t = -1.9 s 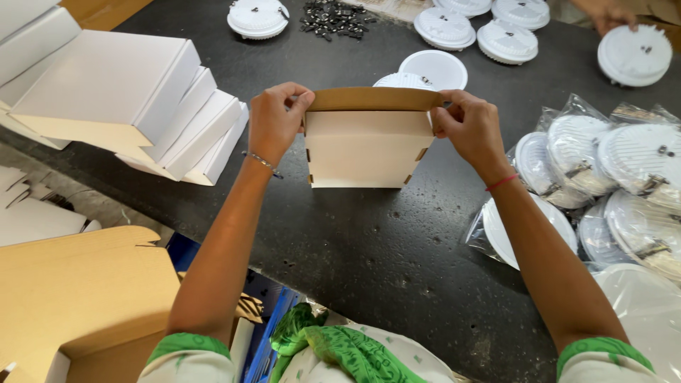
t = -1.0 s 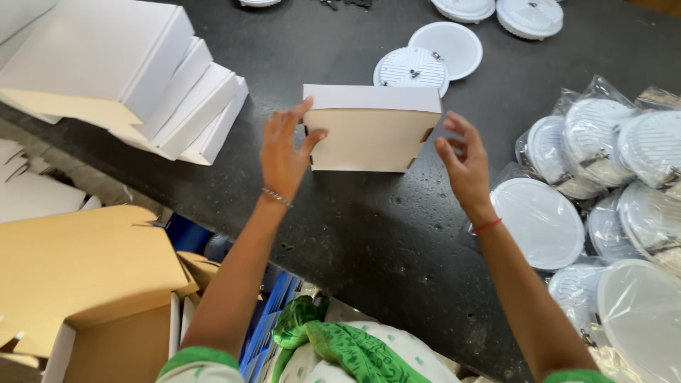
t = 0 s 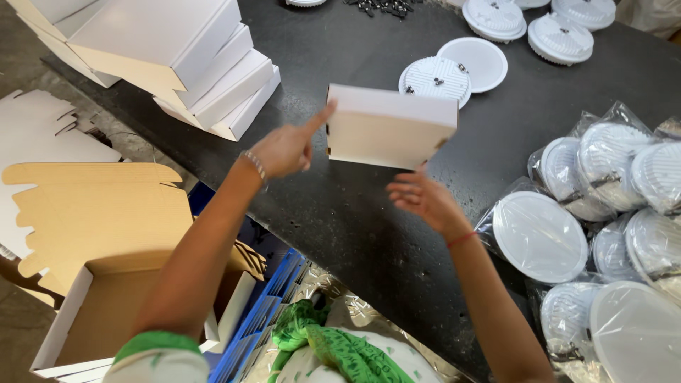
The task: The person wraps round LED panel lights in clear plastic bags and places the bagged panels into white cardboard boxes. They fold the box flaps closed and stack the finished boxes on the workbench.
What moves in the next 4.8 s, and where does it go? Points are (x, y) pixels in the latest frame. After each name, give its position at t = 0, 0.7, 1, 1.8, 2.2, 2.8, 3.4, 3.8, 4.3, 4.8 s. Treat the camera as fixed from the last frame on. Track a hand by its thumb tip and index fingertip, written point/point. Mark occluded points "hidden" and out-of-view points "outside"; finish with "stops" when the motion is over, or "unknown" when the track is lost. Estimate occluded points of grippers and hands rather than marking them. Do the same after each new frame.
white cardboard box: (388, 128) (356, 188) (305, 167) outside outside outside outside outside outside outside
white cardboard box: (154, 37) (154, 37) (154, 37) (154, 37) (154, 37) (182, 64) outside outside outside outside
left hand: (300, 160)/(332, 101) (278, 176)/(291, 180) (226, 155)/(235, 159) (48, 30)/(47, 39) outside/(64, 2) (110, 45)/(92, 34) outside outside outside outside
right hand: (414, 175)/(390, 186) (424, 187)/(405, 188) (370, 165)/(356, 166) (203, 13)/(222, 27) (201, 11)/(219, 27) (252, 19)/outside outside outside outside outside

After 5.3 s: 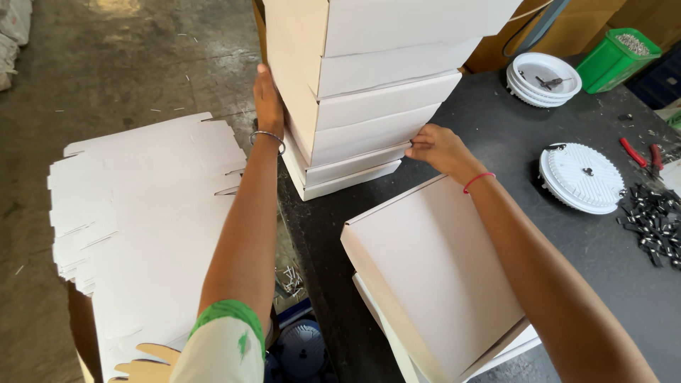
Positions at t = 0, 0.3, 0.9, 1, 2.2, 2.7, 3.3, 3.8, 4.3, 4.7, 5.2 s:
white cardboard box: (392, 23) (392, 23) (392, 23) (392, 23) (389, 2) (389, 7) (424, 43) stops
white cardboard box: (381, 72) (381, 72) (381, 72) (381, 72) (372, 76) (373, 74) (381, 102) stops
white cardboard box: (436, 277) (436, 277) (436, 277) (436, 277) (436, 277) (436, 277) (436, 277) (426, 234) (439, 246) (463, 275) outside
white cardboard box: (495, 356) (495, 356) (495, 356) (495, 356) (495, 356) (495, 356) (495, 356) (459, 341) (467, 363) outside outside
left hand: (256, 39)/(284, 49) (251, 41)/(277, 61) (253, 40)/(283, 49) (254, 41)/(283, 49) outside unknown
right hand: (408, 153)/(409, 136) (410, 154)/(408, 135) (414, 152)/(411, 141) (415, 153)/(412, 140) (484, 37)/(462, 38) (479, 37)/(473, 22) (496, 108)/(506, 89) (540, 282)/(520, 270) (557, 314)/(532, 291) (584, 359)/(555, 316) outside

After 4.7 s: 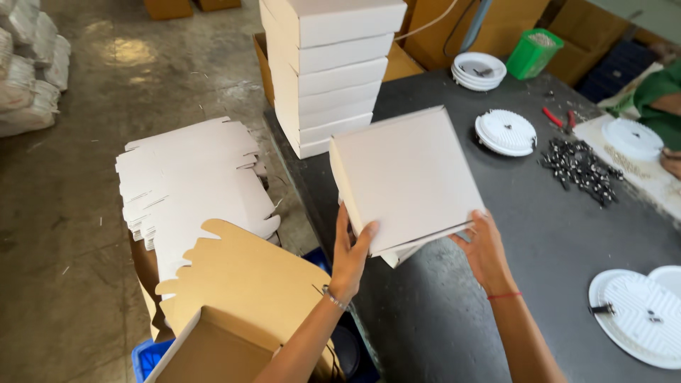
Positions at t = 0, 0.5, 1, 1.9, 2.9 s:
white cardboard box: (406, 179) outside outside outside outside
white cardboard box: (415, 240) outside (350, 2) (337, 7) outside
left hand: (374, 221)/(348, 194) outside unknown
right hand: (476, 208)/(466, 196) outside outside (394, 22)/(391, 28) outside

